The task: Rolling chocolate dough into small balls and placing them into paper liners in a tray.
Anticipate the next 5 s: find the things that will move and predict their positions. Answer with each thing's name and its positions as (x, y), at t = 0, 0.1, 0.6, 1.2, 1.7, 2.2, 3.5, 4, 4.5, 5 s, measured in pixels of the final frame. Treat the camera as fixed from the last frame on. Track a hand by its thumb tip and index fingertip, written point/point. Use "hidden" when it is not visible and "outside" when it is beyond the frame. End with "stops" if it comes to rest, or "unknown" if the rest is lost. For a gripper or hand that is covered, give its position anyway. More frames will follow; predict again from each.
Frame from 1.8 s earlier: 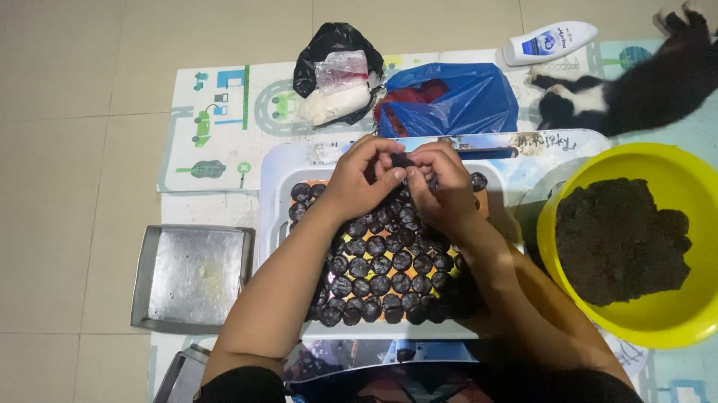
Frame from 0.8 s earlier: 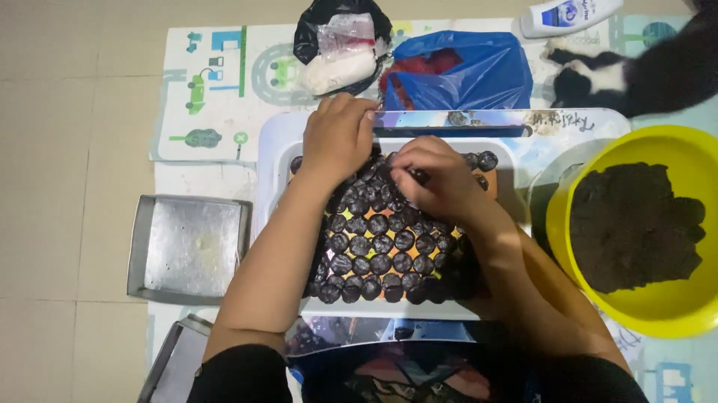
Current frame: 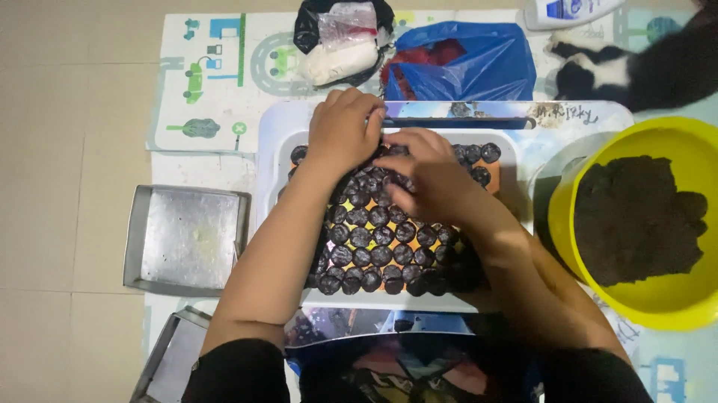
left hand: (378, 116)/(378, 109) (378, 119)/(378, 111) (391, 117)/(389, 111) (394, 117)/(392, 114) stops
right hand: (394, 189)/(381, 167) (399, 181)/(385, 157) (654, 211)/outside (606, 247)/(613, 182) (616, 257)/(613, 245) (628, 266)/(628, 250) (631, 263)/(630, 263) (629, 274)/(622, 264) (628, 270)/(616, 254) (616, 254)/(610, 226)

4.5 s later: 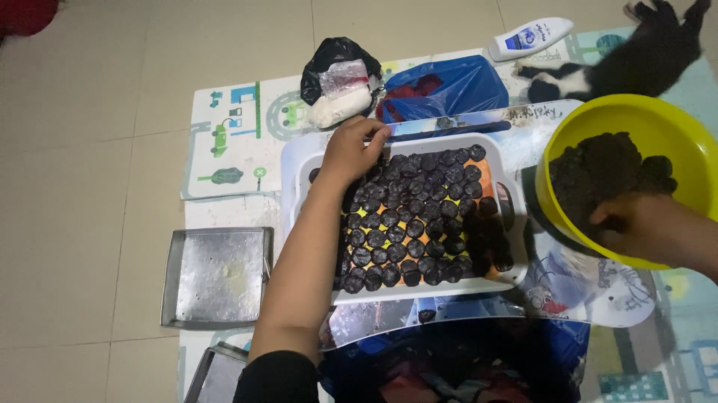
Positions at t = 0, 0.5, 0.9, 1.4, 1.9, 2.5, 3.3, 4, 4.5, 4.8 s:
small chocolate dough ball: hidden hidden hidden hidden hidden hidden hidden (658, 184) (491, 202) (464, 187)
right hand: (612, 242)/(600, 231) (598, 230)/(588, 208) (593, 231)/(582, 202) (611, 236)/(603, 217) (619, 232)/(605, 211) (623, 228)/(613, 211) (636, 230)/(627, 225) (649, 199)/(642, 195) (480, 219)/(464, 199) (405, 148)/(410, 174)

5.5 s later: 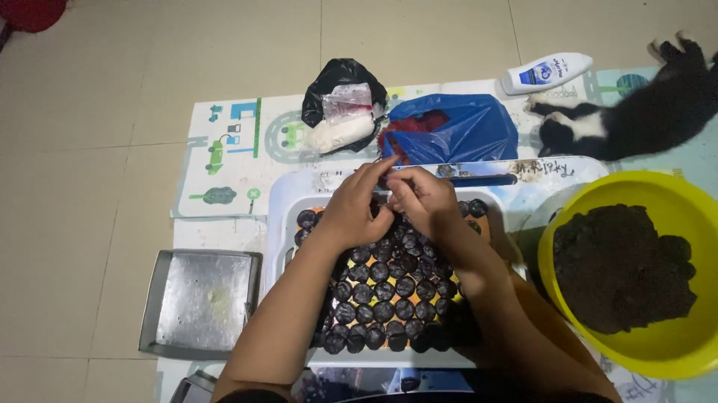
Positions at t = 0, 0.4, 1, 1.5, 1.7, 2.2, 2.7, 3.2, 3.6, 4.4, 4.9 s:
small chocolate dough ball: (420, 206) (396, 186) hidden hidden hidden hidden hidden hidden hidden (396, 187) (391, 188)
left hand: (384, 208)/(396, 157) (390, 202)/(394, 161) (398, 195)/(401, 175) (383, 182)/(385, 200) (386, 185)/(395, 196) (391, 188)/(390, 199) (389, 192)/(382, 199) (391, 188)/(389, 198) (389, 192)/(382, 193) (393, 190)/(388, 201) (384, 184)/(386, 203)
right hand: (394, 183)/(389, 178) (385, 188)/(379, 183) (391, 181)/(388, 202) (380, 198)/(374, 176) (384, 193)/(380, 170) (379, 197)/(377, 167) (380, 196)/(377, 179) (378, 199)/(376, 176) (377, 192)/(371, 181) (384, 190)/(383, 174) (381, 196)/(379, 185)

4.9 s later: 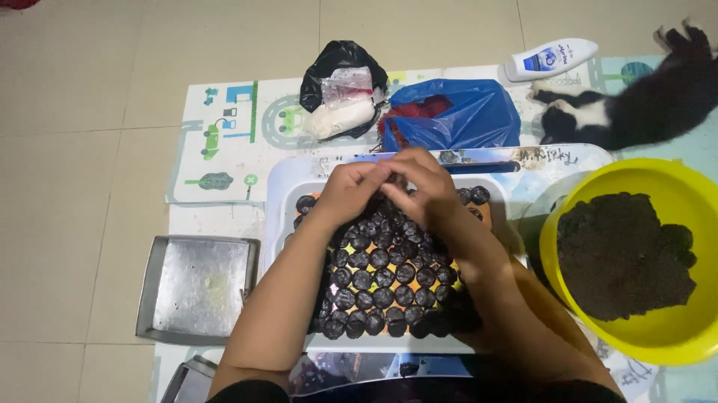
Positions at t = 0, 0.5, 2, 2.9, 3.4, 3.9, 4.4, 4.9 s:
small chocolate dough ball: (392, 172) (387, 172) (390, 167) (384, 166) (390, 162) stops
left hand: (385, 168)/(386, 188) (391, 175)/(393, 164) (385, 166)/(384, 167) (380, 160)/(382, 158) (385, 164)/(387, 156) (387, 162)/(381, 137) (395, 171)/(387, 147) (389, 166)/(385, 164)
right hand: (382, 181)/(380, 169) (386, 169)/(382, 156) (388, 173)/(382, 157) (385, 176)/(384, 155) (398, 161)/(394, 149) (399, 161)/(401, 144) (400, 156)/(404, 141) (396, 163)/(399, 144)

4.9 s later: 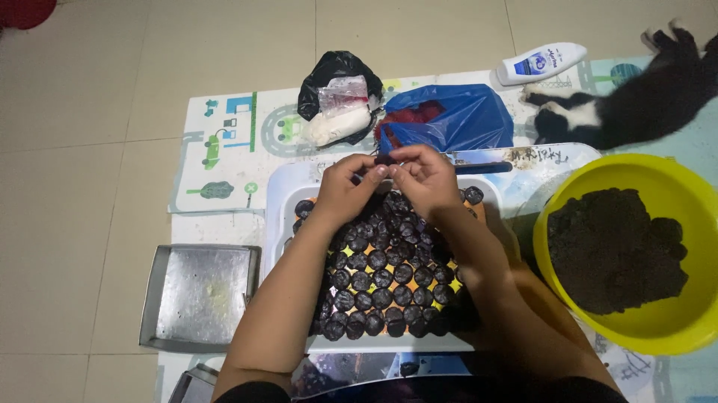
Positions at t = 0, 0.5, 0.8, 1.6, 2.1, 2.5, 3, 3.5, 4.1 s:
right hand: (392, 167)/(394, 149) (394, 172)/(394, 155) (393, 166)/(391, 152) (392, 172)/(392, 153) (393, 167)/(391, 159) (392, 169)/(388, 155) (388, 171)/(390, 149) (394, 170)/(379, 156) (398, 167)/(392, 152)

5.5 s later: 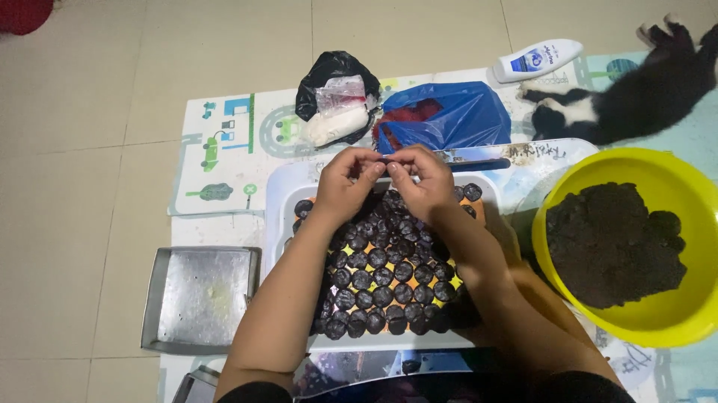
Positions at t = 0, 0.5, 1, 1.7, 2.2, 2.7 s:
right hand: (393, 164)/(389, 158) (394, 164)/(389, 160) (392, 169)/(395, 143) (393, 161)/(390, 146) stops

